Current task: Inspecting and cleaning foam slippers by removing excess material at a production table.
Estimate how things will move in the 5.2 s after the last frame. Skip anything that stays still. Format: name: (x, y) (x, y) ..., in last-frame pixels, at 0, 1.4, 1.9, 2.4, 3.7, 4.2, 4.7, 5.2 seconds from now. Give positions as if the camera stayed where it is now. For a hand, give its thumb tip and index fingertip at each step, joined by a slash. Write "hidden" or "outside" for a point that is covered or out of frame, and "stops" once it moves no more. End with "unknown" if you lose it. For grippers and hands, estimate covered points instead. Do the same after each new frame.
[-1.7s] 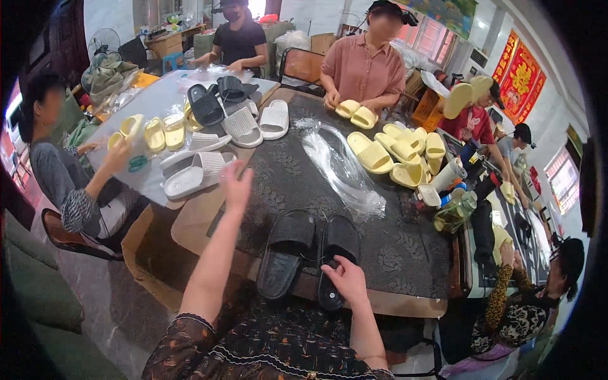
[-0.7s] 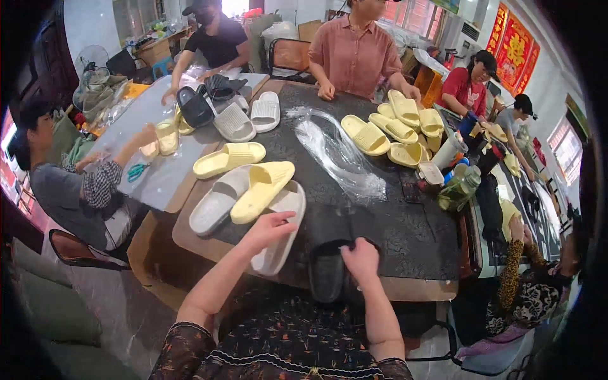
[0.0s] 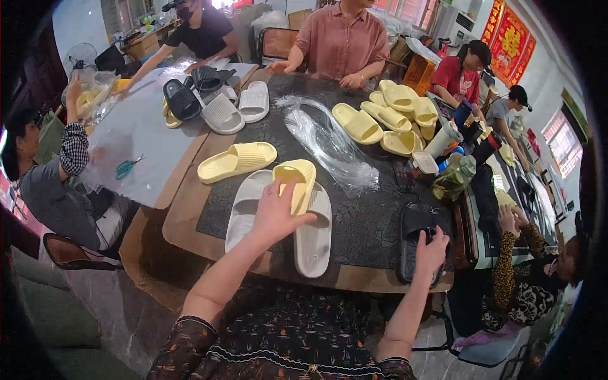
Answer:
white foam slipper: (247, 211) (293, 240) stops
white foam slipper: (313, 231) (330, 245) stops
yellow foam slipper: (295, 185) (230, 162) stops
left hand: (310, 216)/(297, 185) (288, 219)/(284, 213) (316, 201)/(315, 198) (319, 189)/(317, 187) (323, 194)/(322, 194) stops
right hand: (429, 232)/(438, 233) (346, 259)/(355, 246) (349, 254)/(355, 242) (322, 193)/(322, 189) (327, 193)/(326, 195) (339, 187)/(336, 188) (331, 190)/(328, 191) (337, 186)/(335, 187)

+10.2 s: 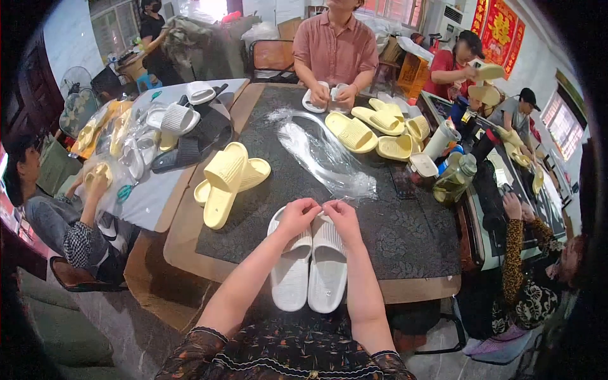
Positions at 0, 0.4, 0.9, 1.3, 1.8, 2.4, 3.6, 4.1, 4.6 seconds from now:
white foam slipper: (291, 258) (291, 258) (291, 258) (291, 274) (388, 260) (515, 207) stops
white foam slipper: (328, 260) (328, 260) (329, 260) (330, 265) (420, 258) (441, 261) stops
yellow foam slipper: (223, 183) (223, 183) (223, 183) (223, 183) (225, 183) (280, 220) (321, 257) stops
yellow foam slipper: (236, 180) (236, 180) (236, 180) (236, 180) (236, 180) (242, 199) (285, 256) (281, 255) (283, 259)
left hand: (319, 209)/(316, 210) (315, 203)/(314, 204) (308, 197)/(309, 198) (310, 215)/(307, 211) (220, 190)/(198, 177) (268, 228)/(268, 222) (271, 250)/(273, 233) (311, 218)/(314, 209) (308, 215)/(303, 215)
right hand: (327, 205)/(326, 206) (344, 197)/(345, 195) (309, 256)/(322, 252) (311, 263)/(322, 265) (412, 250)/(419, 252) (373, 241)/(383, 232) (328, 244)/(334, 227) stops

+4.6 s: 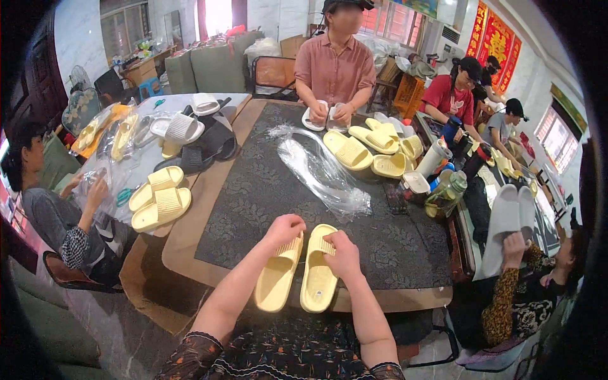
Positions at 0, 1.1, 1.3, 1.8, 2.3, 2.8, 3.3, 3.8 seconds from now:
right hand: (326, 253)/(328, 241) (316, 220)/(316, 219) (314, 225)/(314, 225) (317, 221)/(318, 221) (315, 223)/(316, 224) stops

